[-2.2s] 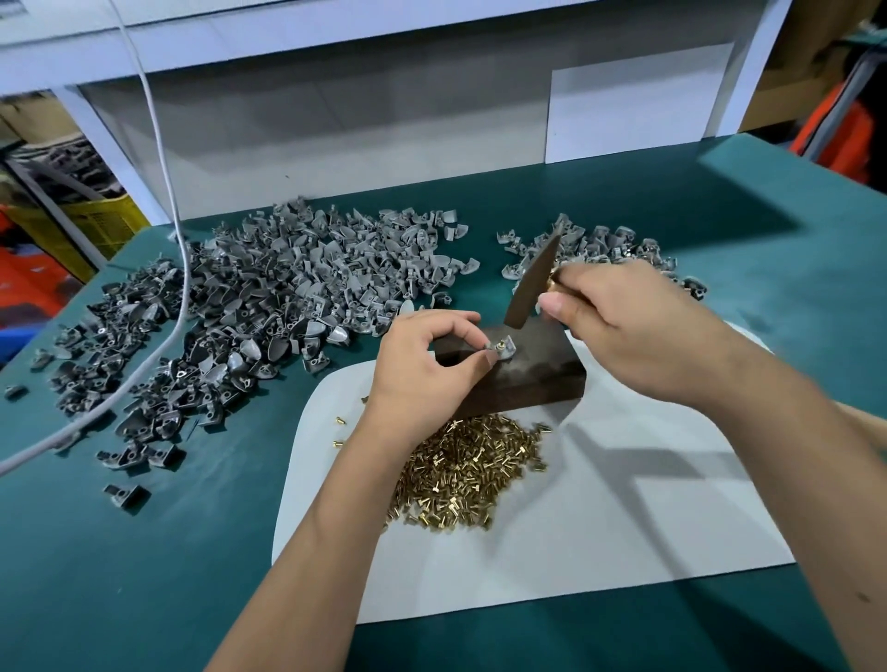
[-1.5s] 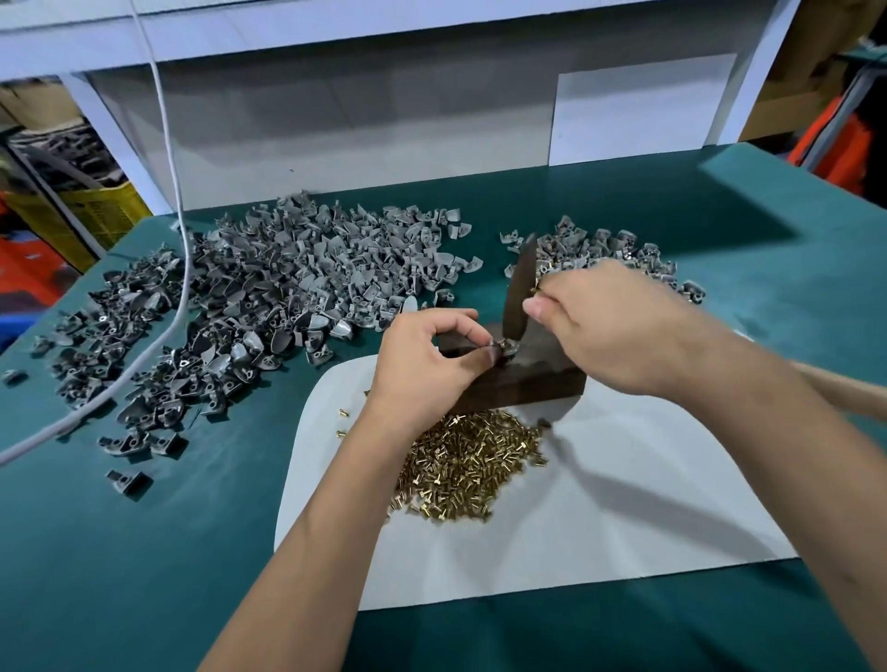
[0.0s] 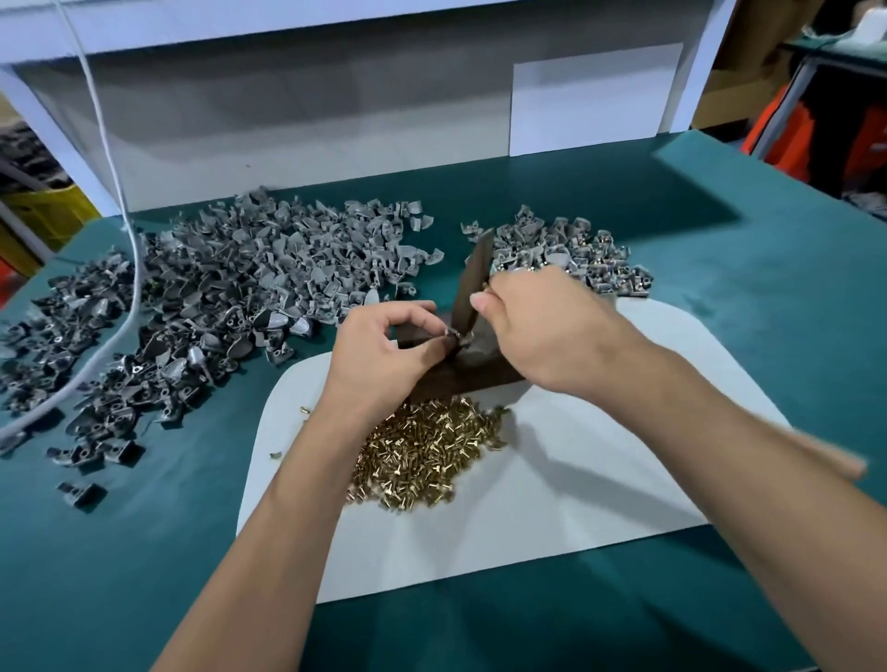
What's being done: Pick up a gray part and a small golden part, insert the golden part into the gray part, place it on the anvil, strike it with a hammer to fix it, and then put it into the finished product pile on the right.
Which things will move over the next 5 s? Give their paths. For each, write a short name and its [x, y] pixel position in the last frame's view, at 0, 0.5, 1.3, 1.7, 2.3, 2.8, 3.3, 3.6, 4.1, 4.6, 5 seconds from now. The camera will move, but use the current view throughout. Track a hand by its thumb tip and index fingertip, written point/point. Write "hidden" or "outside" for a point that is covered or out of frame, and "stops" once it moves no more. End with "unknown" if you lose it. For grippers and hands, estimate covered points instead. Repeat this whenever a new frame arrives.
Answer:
hammer with wooden handle: [474, 284] [500, 268] [645, 356] stops
small gray plastic part: hidden hidden hidden hidden [276, 341] [274, 330] [272, 318] [344, 303] [440, 306] [461, 316] [463, 320]
left hand: [449, 344]/[445, 341] [450, 339]/[449, 340] [455, 335]/[456, 342] [348, 285]/[353, 301] [252, 348]/[269, 340] [258, 361]/[283, 336] [256, 334]/[268, 309] [358, 304]/[345, 292] [445, 319]/[443, 284] [464, 332]/[458, 311] [462, 334]/[461, 317]
right hand: [476, 294]/[509, 324] [502, 281]/[542, 306] [468, 348]/[457, 316] [468, 296]/[527, 304] [365, 325]/[369, 321] [351, 359]/[347, 361] [349, 362]/[347, 372] [381, 323]/[367, 339] [483, 311]/[469, 302] [475, 317]/[496, 280] [478, 317]/[496, 286]

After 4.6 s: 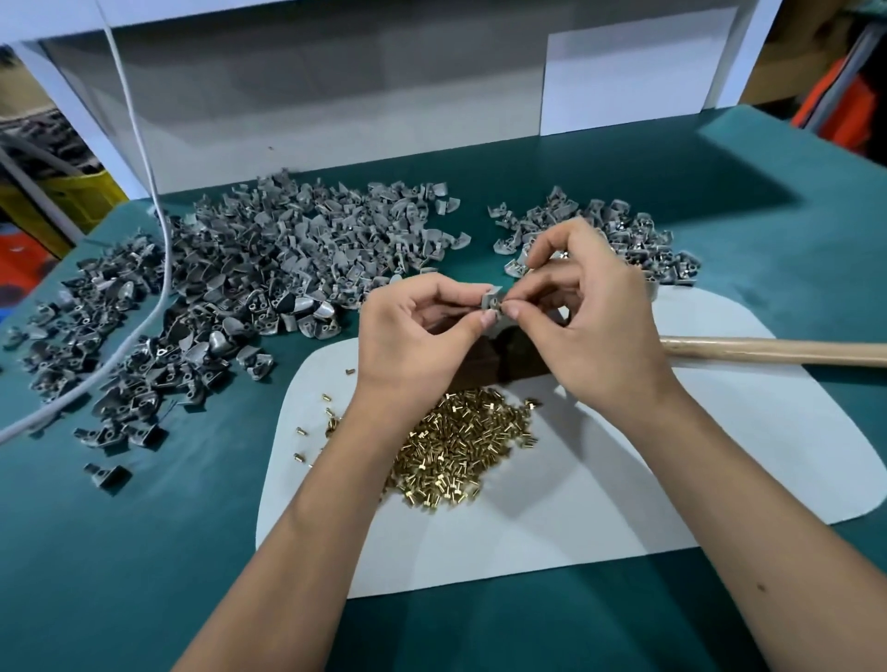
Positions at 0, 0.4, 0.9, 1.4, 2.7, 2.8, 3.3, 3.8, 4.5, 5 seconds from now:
hammer with wooden handle: [707, 349] [707, 349] [707, 349] [707, 349] [707, 349] [707, 349] [707, 349] [707, 349] [707, 349] [594, 325]
small gray plastic part: [492, 302] [493, 307] [496, 308] [492, 305] [488, 304] [487, 303] [486, 290] [488, 301] [489, 307] [482, 320]
small golden rivet: [500, 306] [498, 307] [502, 311] hidden hidden hidden [495, 292] [494, 297] [493, 303] [483, 316]
left hand: [495, 320]/[488, 297] [491, 322]/[492, 303] [495, 325]/[495, 310] [500, 332]/[490, 286] [475, 292]/[488, 307] [472, 287]/[488, 310] [486, 317]/[480, 281] [491, 330]/[486, 299] [486, 320]/[481, 304] [478, 327]/[475, 316]
right hand: [507, 303]/[532, 264] [510, 303]/[531, 270] [512, 308]/[528, 277] [508, 301]/[523, 288] [506, 293]/[501, 289] [505, 294]/[499, 292] [509, 287]/[499, 281] [506, 302]/[501, 302] [555, 274]/[541, 290] [614, 339]/[623, 334]

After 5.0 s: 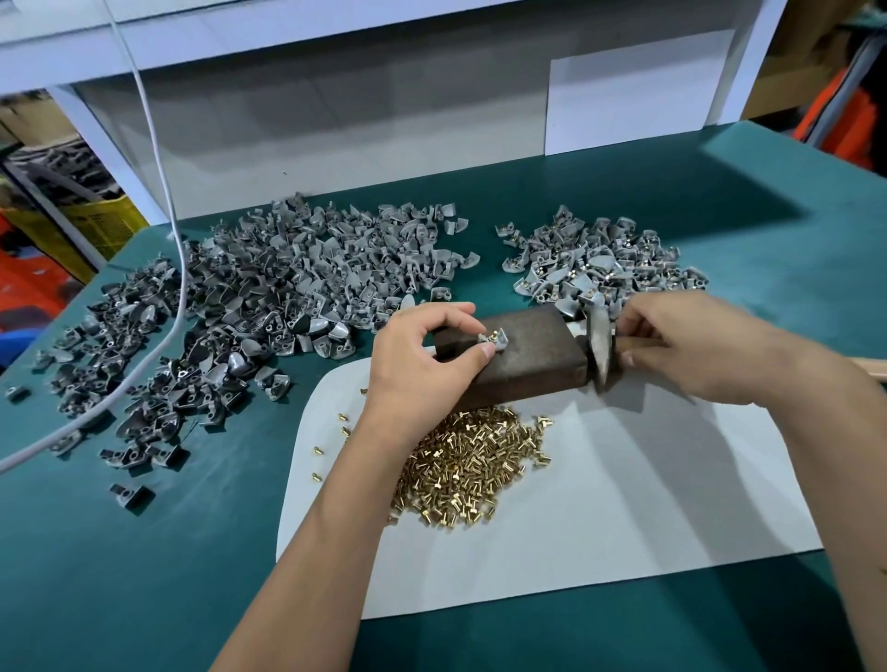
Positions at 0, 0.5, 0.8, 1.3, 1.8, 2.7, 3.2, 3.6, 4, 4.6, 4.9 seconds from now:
hammer with wooden handle: [604, 344] [514, 281] [511, 286] [514, 236] [503, 294] [583, 287] [639, 365] stops
small gray plastic part: [493, 339] [496, 342] [494, 342] [497, 339] [495, 344] [496, 347] [497, 341] [501, 319] hidden hidden hidden
small gray plastic part: hidden hidden hidden hidden hidden hidden hidden hidden hidden [343, 332] [362, 325]
left hand: [490, 346]/[487, 336] [489, 348]/[488, 346] [489, 348]/[488, 343] [489, 348]/[488, 344] [489, 350]/[488, 343] [490, 358]/[494, 345] [487, 346]/[492, 342] [468, 317]/[478, 324] [357, 345]/[351, 333] [334, 333]/[337, 328] [289, 305]/[296, 302]
right hand: [625, 355]/[633, 351] [524, 290]/[551, 321] [518, 299]/[540, 320] [521, 254]/[526, 266] [515, 298]/[532, 314] [585, 303]/[600, 304] [601, 326]/[585, 315] [489, 327]/[513, 331] [538, 276]/[597, 282] [406, 340]/[388, 345] [411, 338]/[397, 348]

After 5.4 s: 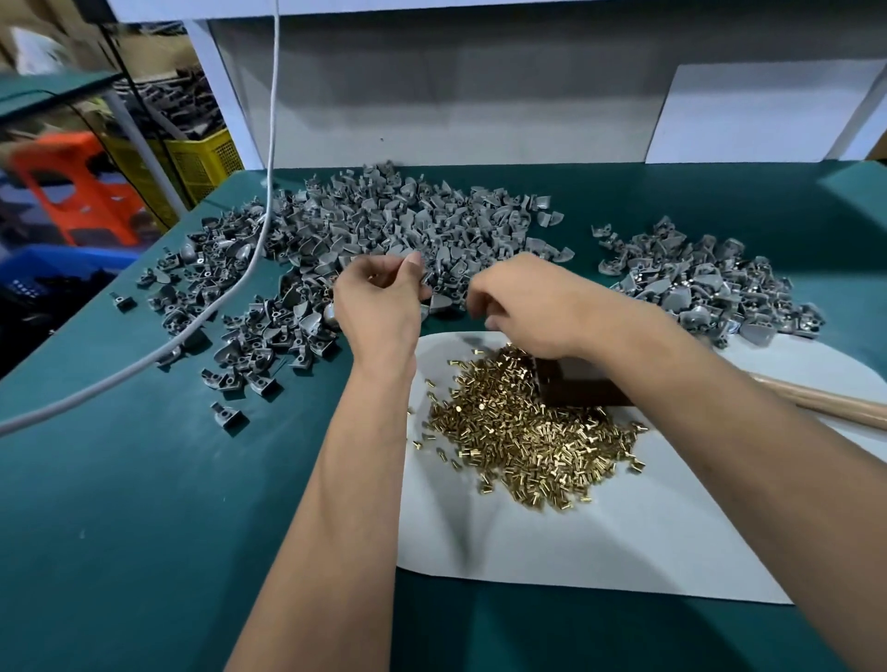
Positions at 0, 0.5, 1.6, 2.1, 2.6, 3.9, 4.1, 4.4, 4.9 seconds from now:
small gray plastic part: [505, 291] [554, 282] [604, 325] [612, 323] [615, 314] [614, 323] [613, 321] [610, 309] [623, 305]
small golden rivet: hidden hidden hidden hidden hidden hidden [618, 331] [617, 322] [630, 308]
left hand: [414, 255]/[409, 268] [550, 282]/[544, 275] [598, 316]/[605, 302] [614, 347]/[616, 302] [611, 341]/[609, 299] [615, 352]/[614, 314] [620, 350]/[611, 314] [613, 338]/[608, 303] [622, 334]/[616, 294]
right hand: [490, 316]/[475, 316] [618, 303]/[618, 293] [621, 327]/[632, 309] [629, 332]/[636, 315] [629, 329]/[638, 311] [627, 334]/[640, 322] [626, 329]/[640, 317] [633, 319]/[634, 303] [649, 303]/[643, 304]

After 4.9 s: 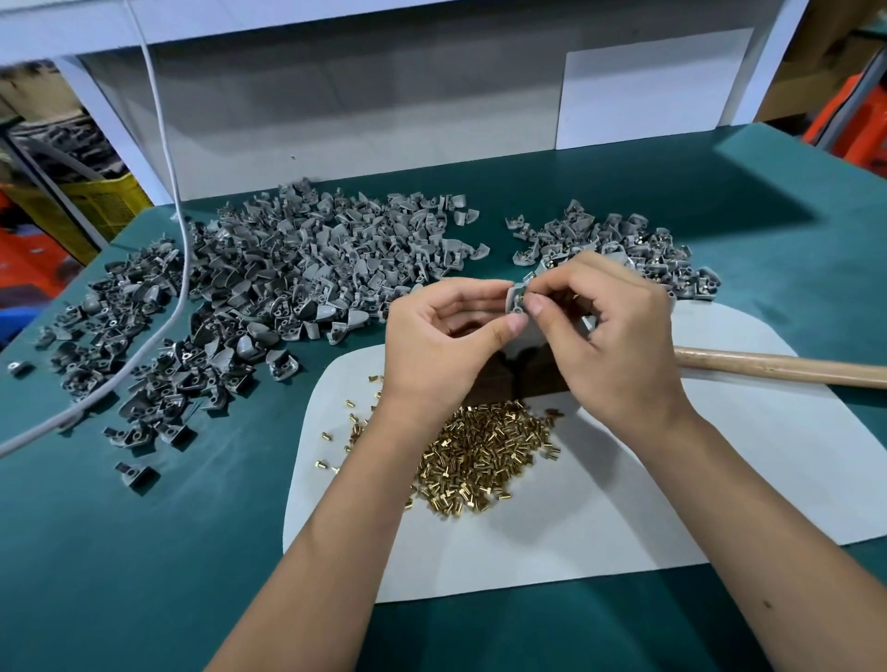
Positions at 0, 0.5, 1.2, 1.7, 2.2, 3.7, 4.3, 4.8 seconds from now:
hammer with wooden handle: [715, 360] [715, 360] [715, 360] [715, 360] [614, 349] [577, 254] [555, 284] [579, 225]
small gray plastic part: [516, 298] [517, 304] [514, 312] [511, 305] [520, 333] stops
small golden rivet: [523, 301] hidden hidden [517, 305] [521, 327] stops
left hand: [520, 327]/[508, 289] [521, 330]/[515, 307] [519, 336]/[516, 316] [516, 330]/[514, 299] [501, 323]/[513, 321] [508, 334]/[510, 334] stops
right hand: [539, 293]/[533, 294] [538, 300]/[532, 305] [535, 310]/[530, 313] [541, 293]/[520, 298] [616, 323]/[624, 314] [569, 262]/[581, 289] [552, 294]/[571, 312] [566, 251]/[580, 271]

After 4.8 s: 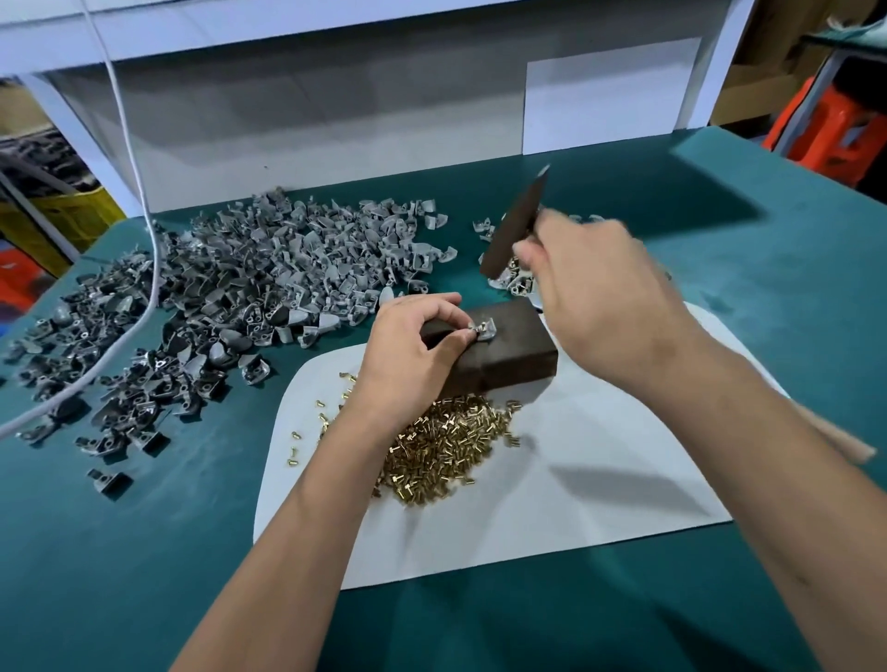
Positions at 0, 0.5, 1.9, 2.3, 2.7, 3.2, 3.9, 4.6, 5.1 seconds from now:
hammer with wooden handle: [514, 226] [491, 278] [569, 354] [677, 356] stops
left hand: [468, 332]/[473, 332] [464, 337]/[471, 335] [463, 331]/[469, 338] [464, 322]/[465, 318] [462, 314]/[470, 324] [465, 311]/[477, 328] [263, 331]/[278, 313] [285, 356]/[294, 350] [352, 275]/[362, 281]
right hand: [514, 251]/[529, 269] [501, 277]/[525, 294] [578, 336]/[579, 339] [479, 331]/[485, 311] [469, 339]/[492, 327] [456, 343]/[500, 342] [458, 264]/[490, 271] [397, 321]/[391, 332] [385, 300]/[373, 295]

